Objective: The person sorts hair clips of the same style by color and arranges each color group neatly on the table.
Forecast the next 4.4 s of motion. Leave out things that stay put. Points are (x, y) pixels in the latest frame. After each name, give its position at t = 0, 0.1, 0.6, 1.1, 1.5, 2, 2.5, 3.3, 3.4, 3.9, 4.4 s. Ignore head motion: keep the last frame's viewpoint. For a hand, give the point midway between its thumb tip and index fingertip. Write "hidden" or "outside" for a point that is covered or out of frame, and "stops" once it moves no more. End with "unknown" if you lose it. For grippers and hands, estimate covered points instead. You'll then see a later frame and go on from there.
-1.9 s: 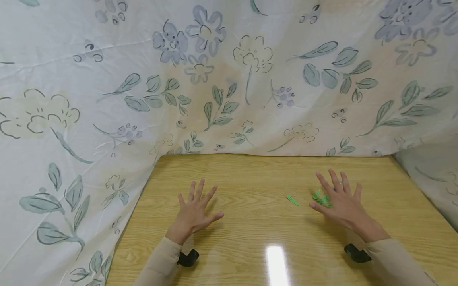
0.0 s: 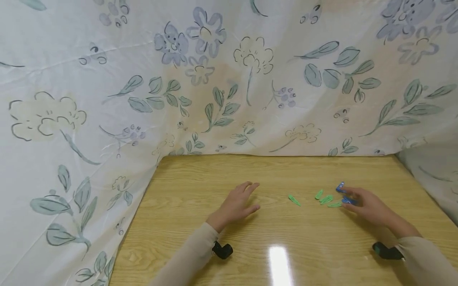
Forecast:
green hair clip: (294, 201) (294, 201) (294, 201) (294, 201) (294, 201) (295, 202) (298, 202) (294, 202) (292, 201) (268, 195) (243, 185)
left hand: (261, 195) (265, 197) (282, 201) (289, 196) (293, 198) (298, 203) (303, 204) (300, 205) (297, 203) (273, 196) (247, 186)

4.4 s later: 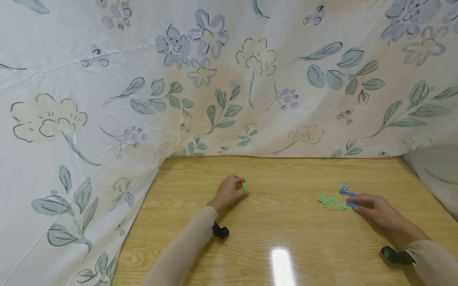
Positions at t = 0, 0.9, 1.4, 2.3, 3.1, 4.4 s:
green hair clip: (322, 197) (322, 197) (322, 197) (322, 197) (321, 195) (286, 185)
right hand: (353, 205) (353, 204) (354, 197) (325, 198) (322, 195) (287, 185)

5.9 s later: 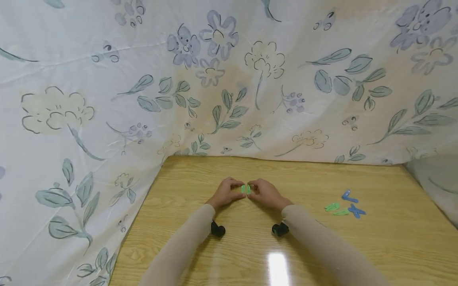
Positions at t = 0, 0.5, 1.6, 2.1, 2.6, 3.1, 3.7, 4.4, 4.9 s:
right hand: (249, 190) (248, 192) (260, 188) (275, 191) (294, 195) (313, 200) (338, 211) (349, 218) (345, 215)

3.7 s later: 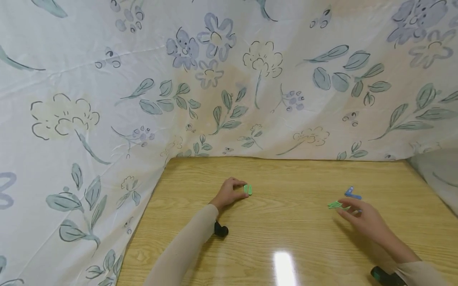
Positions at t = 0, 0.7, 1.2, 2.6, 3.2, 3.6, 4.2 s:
green hair clip: (345, 209) (345, 209) (344, 210) (342, 212) (316, 201) (290, 196) (269, 190)
right hand: (340, 207) (352, 213) (347, 211) (343, 213) (318, 202) (293, 197) (271, 191)

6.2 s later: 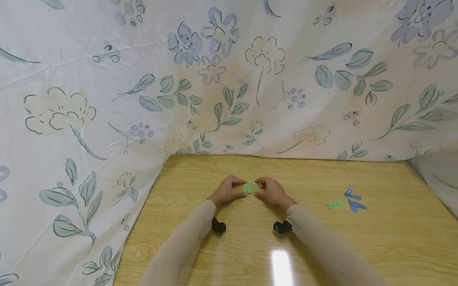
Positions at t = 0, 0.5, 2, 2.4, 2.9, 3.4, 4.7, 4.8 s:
green hair clip: (337, 205) (337, 205) (337, 205) (337, 205) (337, 205) (338, 204) (325, 201) (320, 200)
right hand: (257, 188) (258, 189) (299, 193) (315, 197) (337, 205) (341, 206) (326, 203) (321, 202)

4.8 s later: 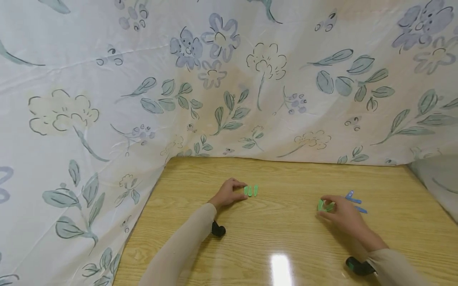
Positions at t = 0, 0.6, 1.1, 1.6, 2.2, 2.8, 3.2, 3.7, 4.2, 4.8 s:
green hair clip: (320, 206) (295, 200) (280, 197) (266, 192) (261, 192) stops
right hand: (321, 207) (297, 201) (281, 198) (266, 195) (262, 194) (262, 193) (262, 193) (264, 190) (282, 191) (303, 196)

